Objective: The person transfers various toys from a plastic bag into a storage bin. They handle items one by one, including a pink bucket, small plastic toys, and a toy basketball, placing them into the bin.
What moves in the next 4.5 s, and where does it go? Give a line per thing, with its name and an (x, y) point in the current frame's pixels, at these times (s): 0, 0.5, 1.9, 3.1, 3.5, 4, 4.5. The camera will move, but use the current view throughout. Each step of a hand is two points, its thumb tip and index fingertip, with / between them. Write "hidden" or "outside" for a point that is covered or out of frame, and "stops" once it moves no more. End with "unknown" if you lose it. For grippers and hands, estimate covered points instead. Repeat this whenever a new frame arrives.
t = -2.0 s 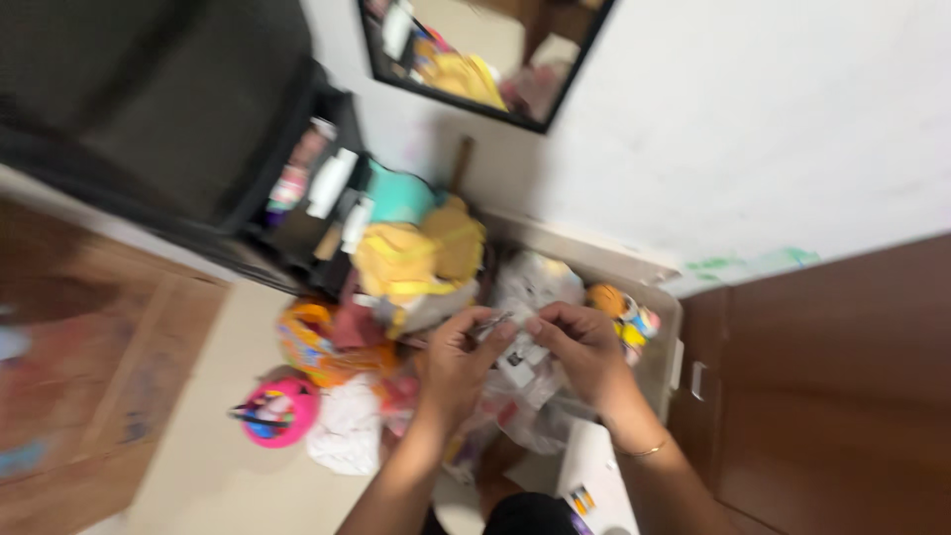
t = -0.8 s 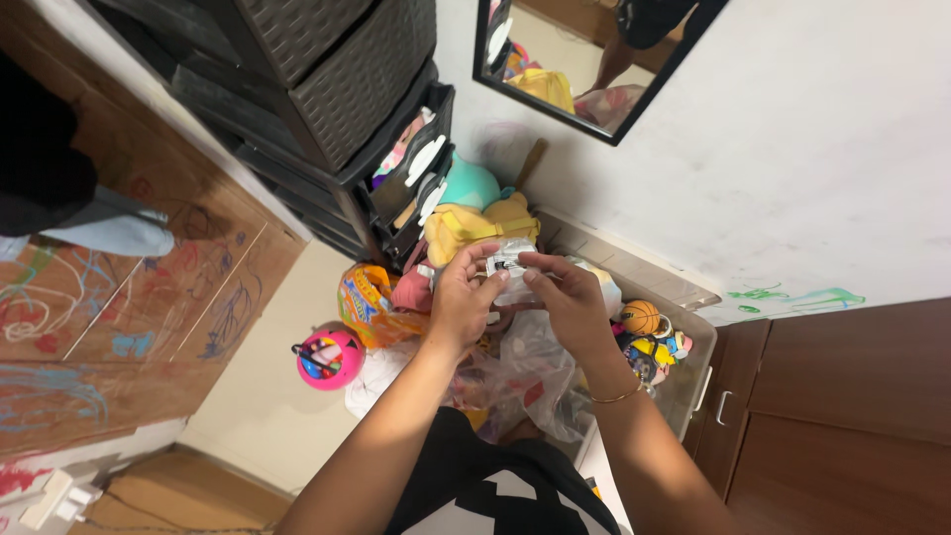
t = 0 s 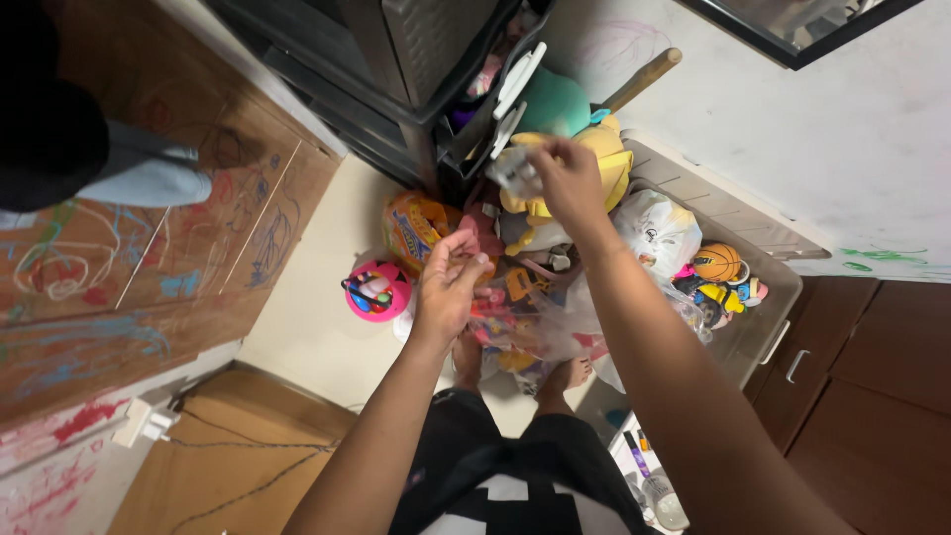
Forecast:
small clear plastic packet: (514, 171) (492, 104) (467, 106) stops
large clear plastic bag: (557, 324) (542, 304) (670, 306) (756, 288) (740, 278) (769, 283) (770, 295)
white and pink tape rolls: (752, 288) (752, 288) (752, 288) (752, 288) (760, 269) (810, 309) (773, 347)
left hand: (483, 258)/(472, 233) (471, 258)/(464, 241) (535, 274)/(532, 262) (736, 311)/(732, 297) (729, 316)/(725, 302) (762, 320)/(758, 307) (774, 327)/(768, 309)
right hand: (532, 153)/(528, 159) (512, 109)/(508, 108) (458, 153)/(495, 78) (766, 279)/(783, 279) (756, 277)/(767, 278) (815, 318)/(824, 319) (808, 359)/(813, 358)

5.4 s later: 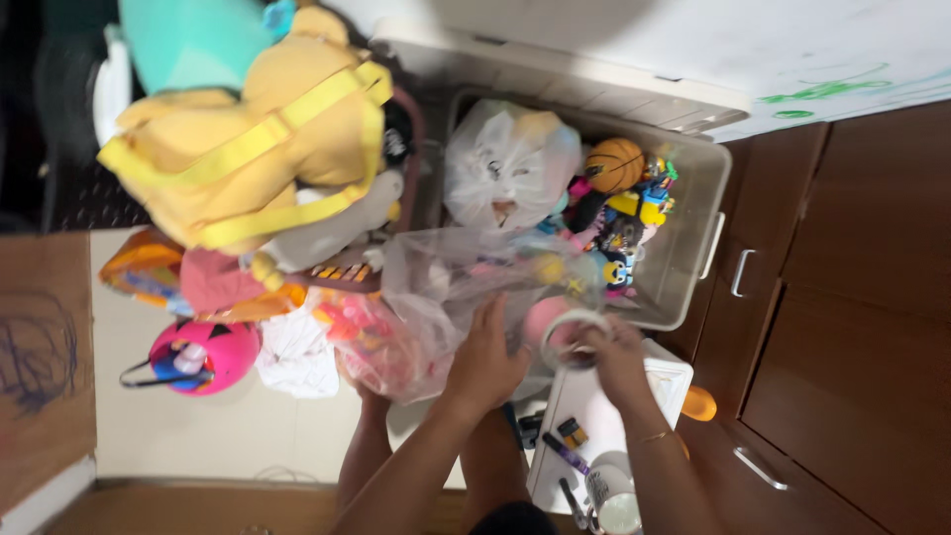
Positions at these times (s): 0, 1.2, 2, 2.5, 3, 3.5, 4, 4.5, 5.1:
large clear plastic bag: (475, 297) (351, 369) (268, 405) (410, 351) (546, 314) (539, 289) (543, 284) (539, 283) (534, 292)
white and pink tape rolls: (565, 331) (123, 238) hidden hidden hidden hidden hidden hidden hidden
dark patterned toy: (642, 226) (642, 226) (642, 226) (642, 226) (642, 226) (642, 226) (642, 226) (614, 231) (647, 251)
yellow toy banana: (635, 208) (635, 208) (635, 208) (635, 208) (635, 208) (635, 208) (613, 232) stops
left hand: (520, 349)/(499, 298) (302, 425)/(294, 392) (281, 450)/(281, 408) (366, 422)/(369, 386) (503, 349)/(497, 334) (496, 333)/(498, 327) (500, 318)/(505, 312) (498, 317)/(503, 309) (463, 323)/(443, 292)
right hand: (585, 331)/(581, 328) (154, 227)/(153, 249) outside (472, 301)/(460, 303) (628, 287)/(630, 290) (639, 210)/(655, 201) (641, 218)/(641, 222) (602, 248)/(616, 238) (664, 240)/(666, 245)

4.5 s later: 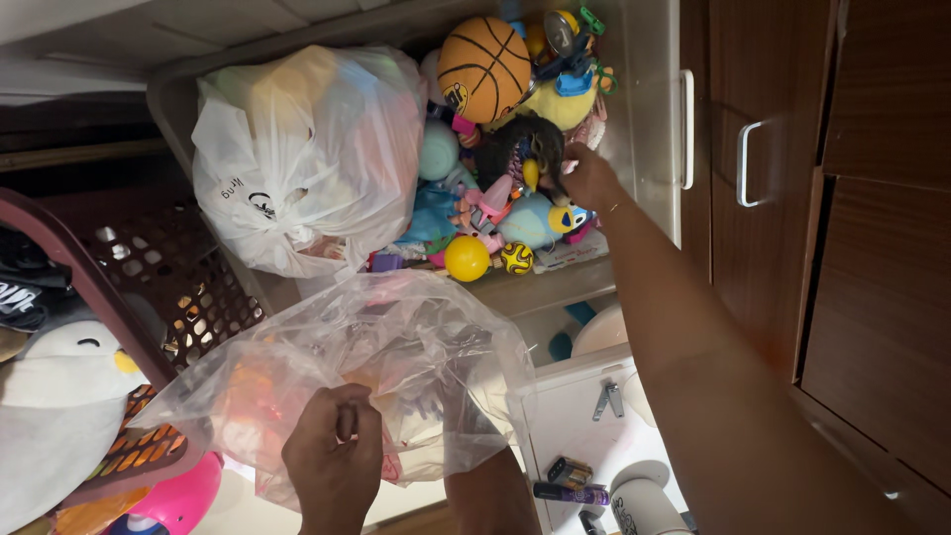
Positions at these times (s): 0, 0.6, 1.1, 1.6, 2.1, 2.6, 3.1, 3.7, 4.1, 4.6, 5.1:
large clear plastic bag: (357, 379) (370, 372) (342, 413) (340, 416) (354, 369) (345, 358) (355, 355) (328, 371) (336, 389) (357, 373) (359, 371)
orange toy basketball: (484, 68) (484, 68) (484, 68) (484, 68) (466, 75) (406, 251) stops
dark patterned toy: (547, 156) (595, 176) (408, 370) (357, 357) stops
small shiny metal cup: (560, 30) (560, 30) (560, 30) (560, 30) (560, 30) (557, 34) (548, 102) (322, 382) (417, 295) (546, 226) (560, 192)
left hand: (363, 404)/(361, 394) (311, 435)/(271, 400) (302, 462)/(314, 448) (271, 484)/(284, 469) (339, 426)/(352, 410) (334, 409)/(345, 393) (334, 397)/(345, 381) (285, 439)/(296, 417) (274, 450)/(285, 428) (303, 431)/(315, 411) (321, 424)/(332, 406)
right hand: (544, 181)/(563, 157) (613, 153)/(623, 153) (436, 398)/(428, 365) (538, 179)/(537, 180) (456, 112)/(489, 19) (510, 90)/(531, 49) (567, 139)/(611, 96) (394, 390)/(399, 329) (480, 329)/(505, 279) (577, 214)/(598, 190) (570, 212)/(592, 211)

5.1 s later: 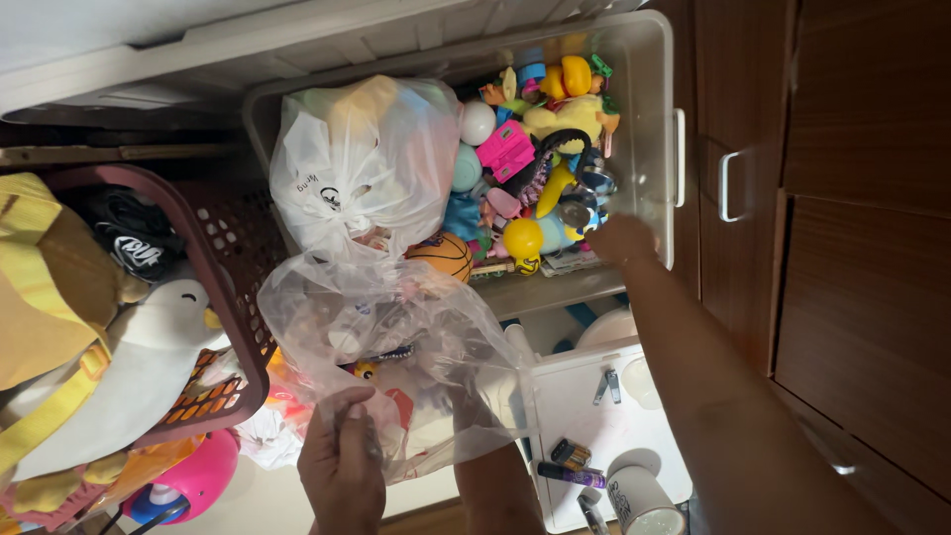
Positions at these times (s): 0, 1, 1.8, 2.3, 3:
large clear plastic bag: (394, 364) (385, 354) (395, 352) (402, 332) (391, 355)
mint green plastic cup: (465, 166) hidden (521, 160) (408, 367) (385, 341)
left hand: (358, 411)/(369, 395) (352, 407)/(358, 392) (345, 412)/(350, 395) (336, 410)/(326, 369) (358, 412)/(347, 379)
right hand: (583, 230)/(602, 230) (451, 173)/(451, 138) (519, 187)/(553, 148) (443, 392)/(446, 321) (563, 129)/(594, 87)

